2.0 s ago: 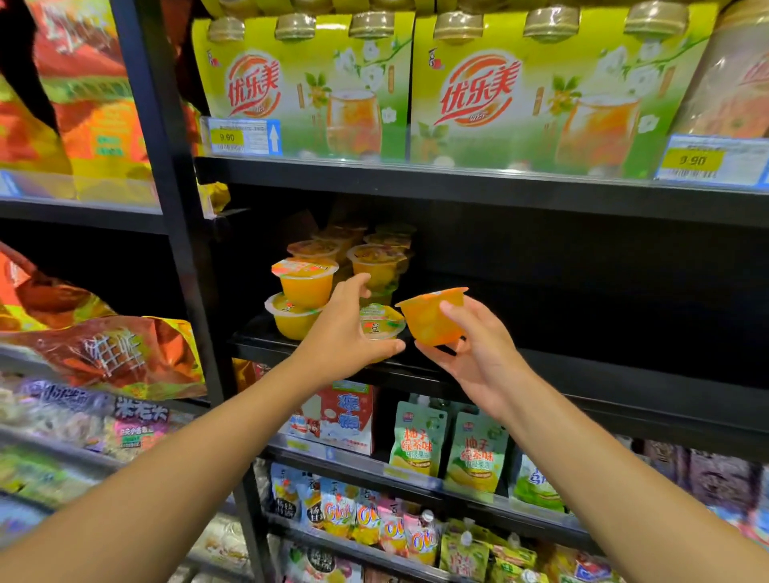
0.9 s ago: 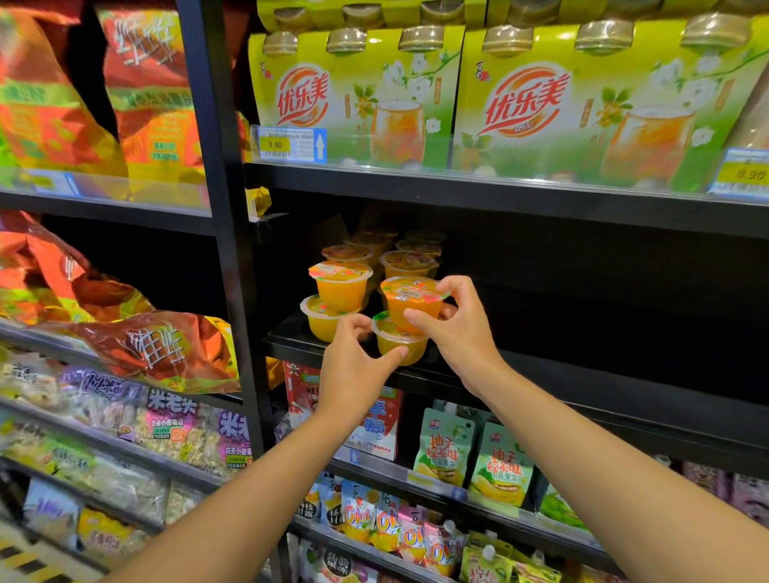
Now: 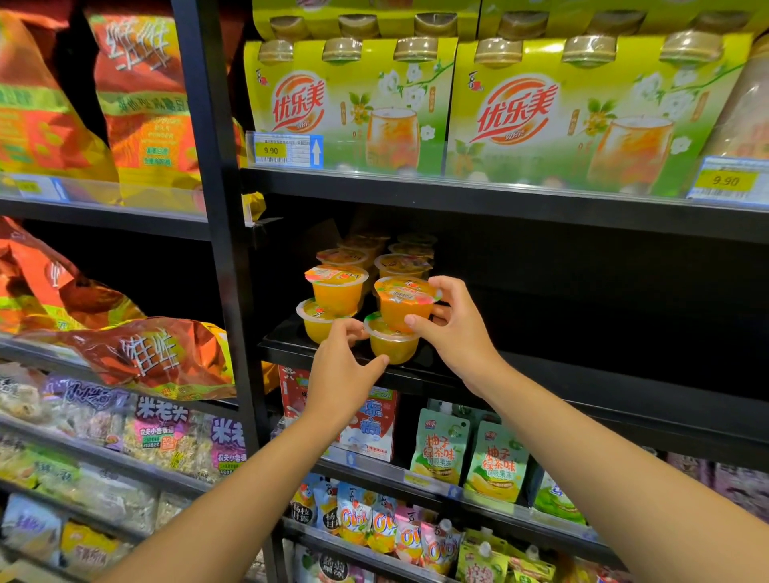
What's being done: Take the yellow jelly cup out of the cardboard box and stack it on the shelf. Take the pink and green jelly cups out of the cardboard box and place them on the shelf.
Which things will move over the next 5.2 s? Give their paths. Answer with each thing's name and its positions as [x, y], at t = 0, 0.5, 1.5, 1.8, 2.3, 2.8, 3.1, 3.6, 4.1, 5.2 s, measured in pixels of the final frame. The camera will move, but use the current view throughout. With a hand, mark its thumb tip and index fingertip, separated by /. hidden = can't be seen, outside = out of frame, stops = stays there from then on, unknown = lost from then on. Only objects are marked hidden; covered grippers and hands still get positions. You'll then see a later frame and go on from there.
left hand: [388, 357]/[364, 325] [386, 378]/[387, 341] [338, 443]/[352, 428] [351, 555]/[365, 539] outside outside outside outside outside outside/[334, 551]
right hand: [404, 317]/[428, 277] [413, 383]/[407, 350] [415, 429]/[402, 406] [419, 557]/[405, 540] outside outside outside outside outside outside/[436, 573]

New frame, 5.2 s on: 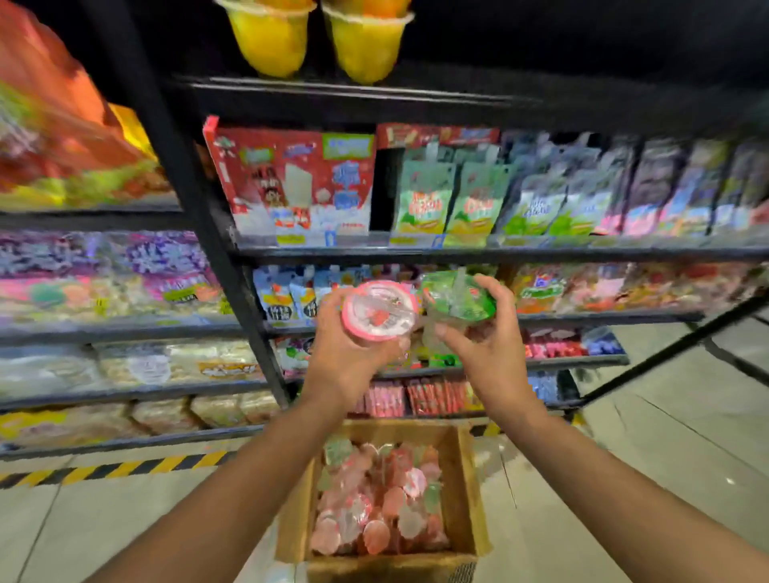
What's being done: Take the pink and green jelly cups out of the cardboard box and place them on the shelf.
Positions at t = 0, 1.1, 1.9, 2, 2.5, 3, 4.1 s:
pink jelly cup with pink rim: [379, 315] [576, 33] outside outside outside [524, 1] [520, 4]
green jelly cup: [454, 310] [674, 40] outside [598, 12] [585, 16] [593, 17] [598, 15]
left hand: [412, 351]/[363, 298] [586, 48]/outside [560, 5]/outside [544, 9]/outside [537, 3]/outside [534, 11]/outside [513, 93]/[493, 27]
right hand: [435, 329]/[468, 281] [640, 70]/outside [582, 23]/outside [570, 39]/outside [554, 48]/outside [561, 55]/outside [589, 94]/[598, 40]

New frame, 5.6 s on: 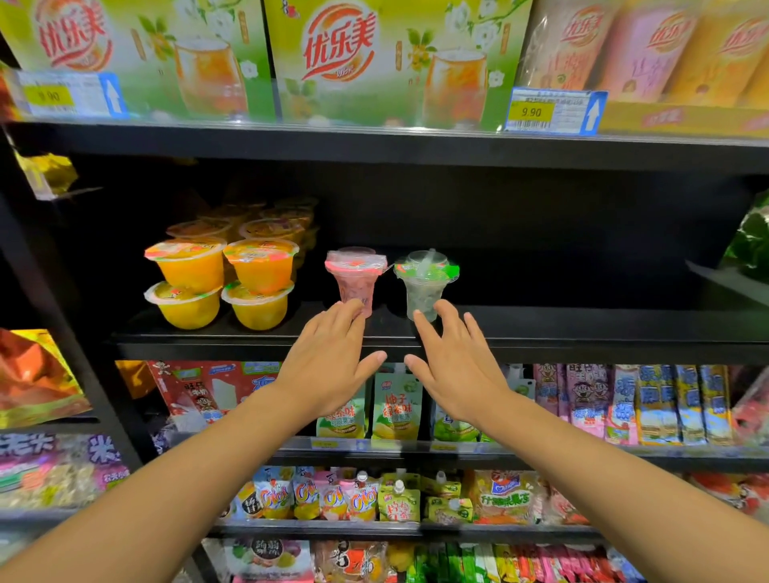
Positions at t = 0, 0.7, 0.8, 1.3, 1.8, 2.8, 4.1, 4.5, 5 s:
pink jelly cup with pink rim: [356, 279] [356, 265] [355, 263] [353, 255] [349, 244] [343, 230] stops
green jelly cup: [425, 282] [415, 269] [413, 266] [408, 257] [399, 244] [386, 233] [384, 226] [382, 233] [382, 233]
left hand: [384, 349]/[363, 311] [388, 325]/[368, 297] [389, 322]/[368, 298] [385, 308]/[364, 298] [378, 289]/[366, 263] [366, 270]/[359, 246] [367, 266]/[356, 241] [377, 278]/[365, 253] [341, 352]/[344, 304]
right hand: [408, 353]/[420, 309] [400, 315]/[407, 296] [400, 312]/[406, 294] [393, 301]/[403, 291] [388, 290]/[391, 266] [373, 271]/[377, 255] [376, 263]/[377, 246] [388, 276]/[392, 251] [357, 348]/[372, 310]

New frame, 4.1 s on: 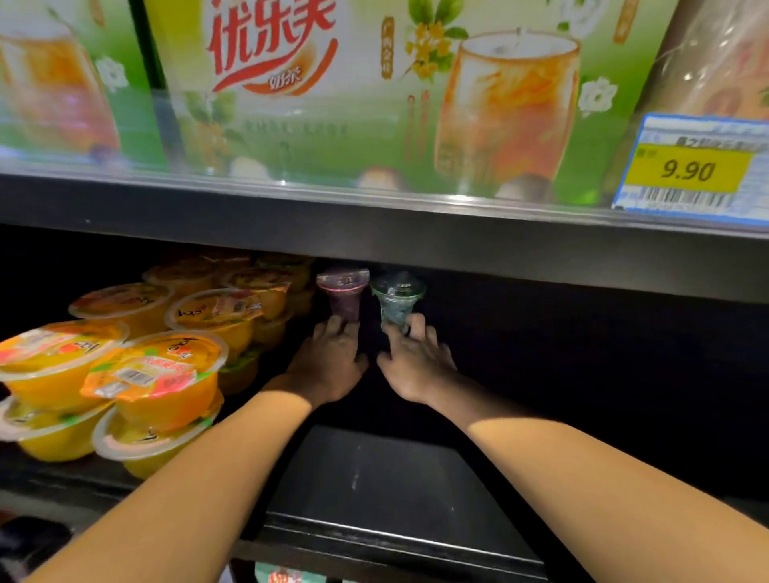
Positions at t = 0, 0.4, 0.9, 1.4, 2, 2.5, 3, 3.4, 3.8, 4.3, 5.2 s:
left hand: [366, 354]/[357, 315] [368, 390]/[358, 345] outside/[252, 511] outside outside outside outside outside outside outside outside
right hand: [379, 351]/[385, 324] [386, 386]/[399, 344] outside/[310, 522] outside outside outside outside outside outside outside outside

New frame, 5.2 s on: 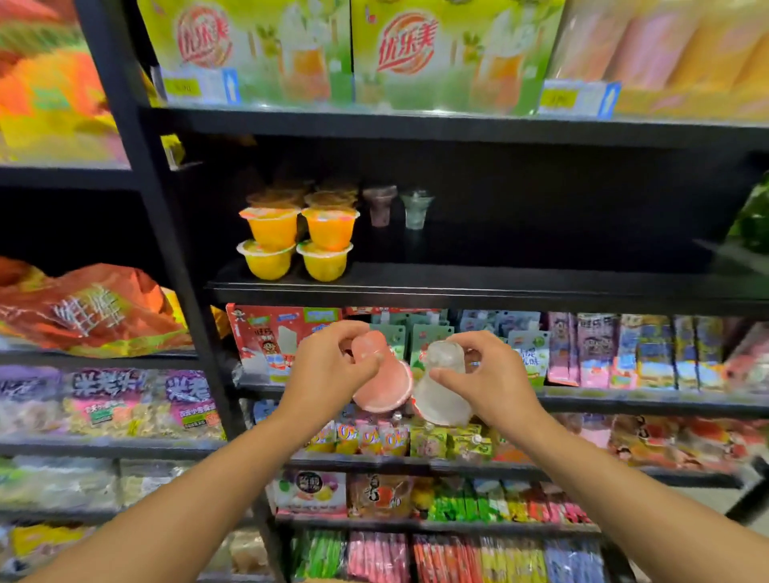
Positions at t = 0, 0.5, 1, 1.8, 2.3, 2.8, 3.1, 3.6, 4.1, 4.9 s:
pink jelly cup with pink rim: [379, 373] [392, 321] [410, 293] [411, 247] [412, 236] [397, 259] [404, 266] [403, 245] [402, 249] [410, 248]
clear jelly cup with red rim: [442, 383] [461, 328] [483, 283] [490, 219] [490, 226] [470, 259] [469, 264] [487, 238] [466, 247] [466, 245]
left hand: [376, 356]/[369, 330] [393, 300]/[387, 278] [423, 267]/[409, 228] [396, 240]/[385, 239] [427, 248]/[419, 249] [415, 283]/[386, 259] [423, 292]/[419, 261] [423, 252]/[403, 233] [422, 261]/[395, 238] [414, 264]/[398, 251]
right hand: [431, 371]/[442, 348] [452, 315]/[467, 294] [474, 266]/[477, 240] [500, 232]/[508, 231] [499, 246]/[487, 243] [467, 285]/[461, 278] [455, 296]/[448, 273] [463, 247]/[470, 231] [447, 266]/[462, 238] [465, 266]/[475, 253]

